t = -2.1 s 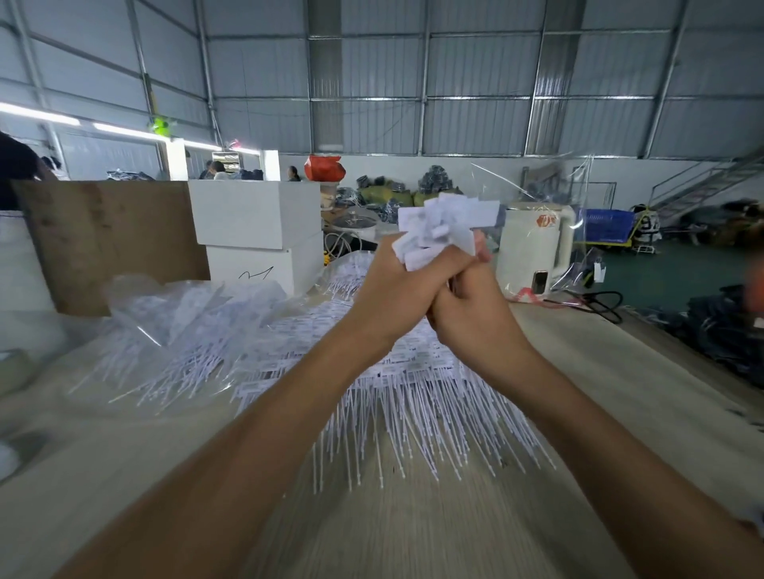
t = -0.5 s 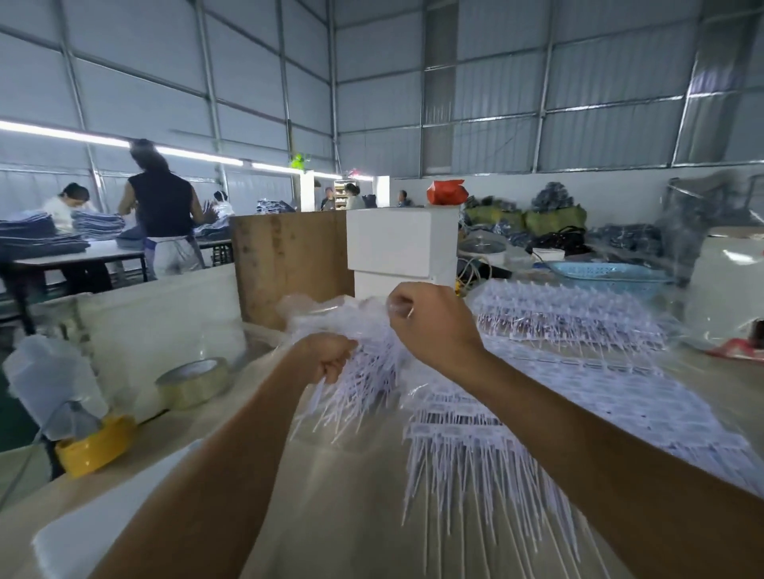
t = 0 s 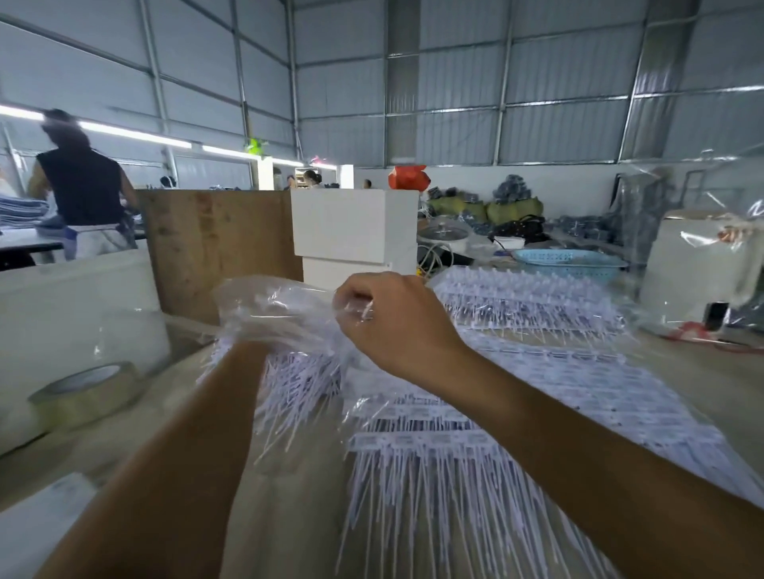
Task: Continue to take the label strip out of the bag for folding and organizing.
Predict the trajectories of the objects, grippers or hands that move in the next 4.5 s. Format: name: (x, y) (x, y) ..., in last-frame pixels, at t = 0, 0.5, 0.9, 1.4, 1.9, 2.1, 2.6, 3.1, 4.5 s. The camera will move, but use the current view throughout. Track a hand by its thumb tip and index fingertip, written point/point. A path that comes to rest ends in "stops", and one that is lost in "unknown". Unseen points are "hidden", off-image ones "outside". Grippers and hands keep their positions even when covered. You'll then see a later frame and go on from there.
clear plastic bag of tag ties: (284, 332) (300, 369) stops
white label strip with ties: hidden hidden hidden hidden (595, 416) (592, 413) (575, 224) (619, 238) (732, 273)
right hand: (344, 312)/(331, 307) (544, 387)/(538, 358) (755, 419)/(761, 409) (709, 462)/(731, 453) (718, 436)/(733, 449) (738, 424)/(742, 430) (762, 362)/(744, 364) outside outside

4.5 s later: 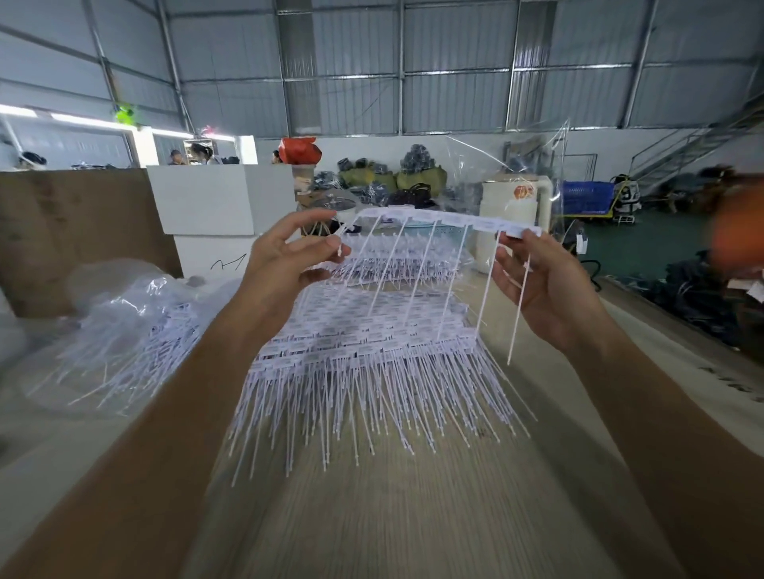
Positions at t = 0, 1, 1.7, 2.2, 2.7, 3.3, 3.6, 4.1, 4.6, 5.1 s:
white label strip with ties: (430, 217) (432, 198) (377, 195) (401, 264) (404, 259) (397, 250) (402, 246) (399, 252) (408, 274) (400, 261)
left hand: (340, 240)/(335, 215) (308, 233)/(310, 233) (372, 127)/(373, 168) (414, 254)/(406, 259) (401, 242)/(384, 269) (392, 230)/(376, 264) (390, 231)/(374, 265) (394, 246)/(387, 263) (406, 273)/(406, 282) (391, 261)/(401, 249)
right hand: (520, 235)/(516, 233) (485, 216)/(483, 195) (484, 202)/(481, 179) (447, 265)/(440, 269) (438, 272)/(428, 269) (434, 249)/(422, 232) (439, 242)/(423, 227) (439, 253)/(426, 268) (451, 256)/(434, 281) (450, 233)/(435, 259)

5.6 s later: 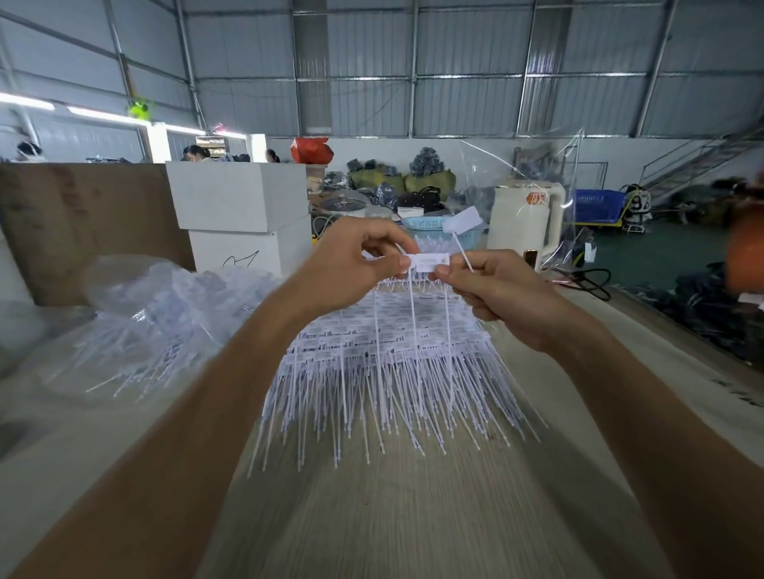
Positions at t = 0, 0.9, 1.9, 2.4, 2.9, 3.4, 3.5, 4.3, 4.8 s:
white label strip with ties: (413, 263) (405, 273) (386, 282) (365, 291) (395, 271) (414, 273) (416, 275) (406, 262) (411, 269)
bunch of white tag ties: (462, 229) (432, 244) (438, 268) (406, 355) (469, 243) (492, 224) (491, 222) (463, 223) (479, 226)
left hand: (403, 260)/(411, 251) (397, 251)/(401, 252) (399, 254)/(407, 266) (381, 240)/(392, 251) (421, 268)/(413, 276) (408, 271)/(427, 254) (412, 276)/(423, 253) (406, 256)/(400, 261) (410, 263)/(405, 267)
right hand: (438, 270)/(443, 285) (422, 278)/(432, 271) (429, 302)/(425, 309) (407, 393)/(410, 394) (454, 268)/(453, 276) (489, 224)/(474, 248) (488, 226)/(472, 244) (453, 257)/(435, 268) (453, 244)/(443, 242)

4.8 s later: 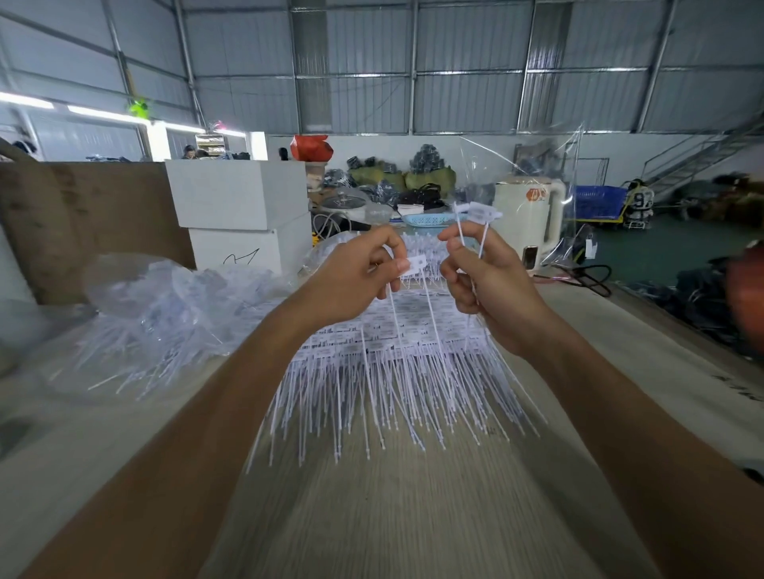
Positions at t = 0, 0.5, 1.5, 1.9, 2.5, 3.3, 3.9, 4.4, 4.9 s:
white label strip with ties: (408, 265) (407, 268) (404, 257) (395, 251) (397, 250) (410, 250) (410, 258) (393, 269) (384, 280)
bunch of white tag ties: (475, 222) (458, 240) (448, 224) (427, 232) (457, 219) (480, 216) (470, 222) (453, 243) (435, 291)
left hand: (407, 260)/(401, 263) (402, 264)/(409, 261) (394, 239)/(388, 269) (391, 240)/(384, 269) (413, 241)/(421, 244) (428, 248)/(439, 247) (407, 257)/(424, 244) (398, 258)/(400, 265) (403, 261)/(407, 276)
right hand: (449, 240)/(440, 238) (428, 253)/(426, 279) (430, 262)/(430, 272) (427, 259)/(428, 267) (425, 256)/(421, 240) (463, 231)/(451, 279) (438, 239)/(426, 274) (427, 258)/(427, 272) (459, 270)/(432, 265)

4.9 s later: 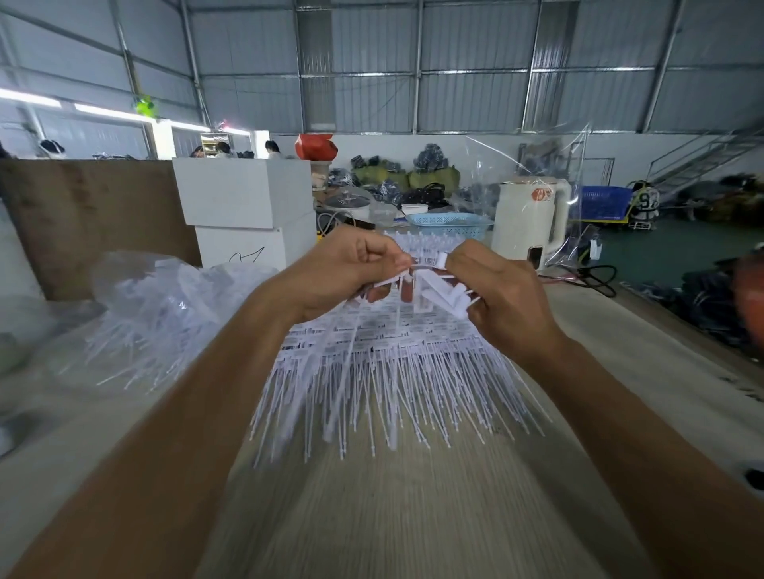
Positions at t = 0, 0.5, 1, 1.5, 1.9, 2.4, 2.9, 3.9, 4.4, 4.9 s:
white label strip with ties: (392, 278) (398, 270) (404, 271) (406, 260) (416, 270) (422, 253) (408, 262) (413, 245) (427, 269) (427, 284)
bunch of white tag ties: (442, 290) (437, 263) (434, 273) (457, 245) (465, 240) (497, 230) (456, 250) (479, 237) (498, 229) (475, 242)
left hand: (411, 260)/(414, 275) (406, 254)/(413, 260) (416, 254)/(402, 273) (416, 243)/(417, 257) (422, 255)/(422, 254) (420, 246)/(417, 266) (414, 236)/(387, 268) (420, 229)/(409, 251) (444, 275)/(447, 275) (416, 283)/(446, 282)
right hand: (466, 269)/(440, 264) (435, 263)/(458, 273) (458, 287)/(448, 279) (465, 256)/(455, 253) (418, 264)/(431, 288) (434, 254)/(443, 274) (425, 269)/(427, 263) (427, 262)/(437, 273) (450, 252)/(459, 277) (438, 272)/(440, 292)

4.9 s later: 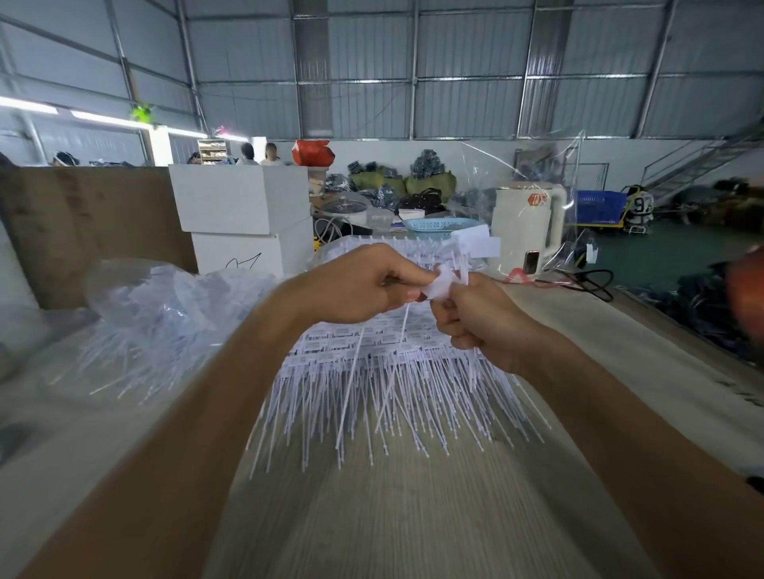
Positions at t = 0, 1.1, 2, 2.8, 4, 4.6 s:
white label strip with ties: (424, 290) (420, 259) (403, 280) (422, 264) (412, 253) (419, 256)
bunch of white tag ties: (472, 248) (489, 230) (443, 282) (475, 251) (480, 229) (482, 222)
left hand: (413, 290)/(444, 288) (412, 248)/(411, 266) (408, 255)/(378, 291) (424, 249)/(405, 279) (406, 251)/(416, 246) (415, 245)/(418, 252)
right hand: (436, 279)/(437, 298) (428, 265)/(443, 277) (432, 278)/(424, 287) (441, 266)/(433, 293) (428, 240)/(429, 275) (432, 255)/(446, 272)

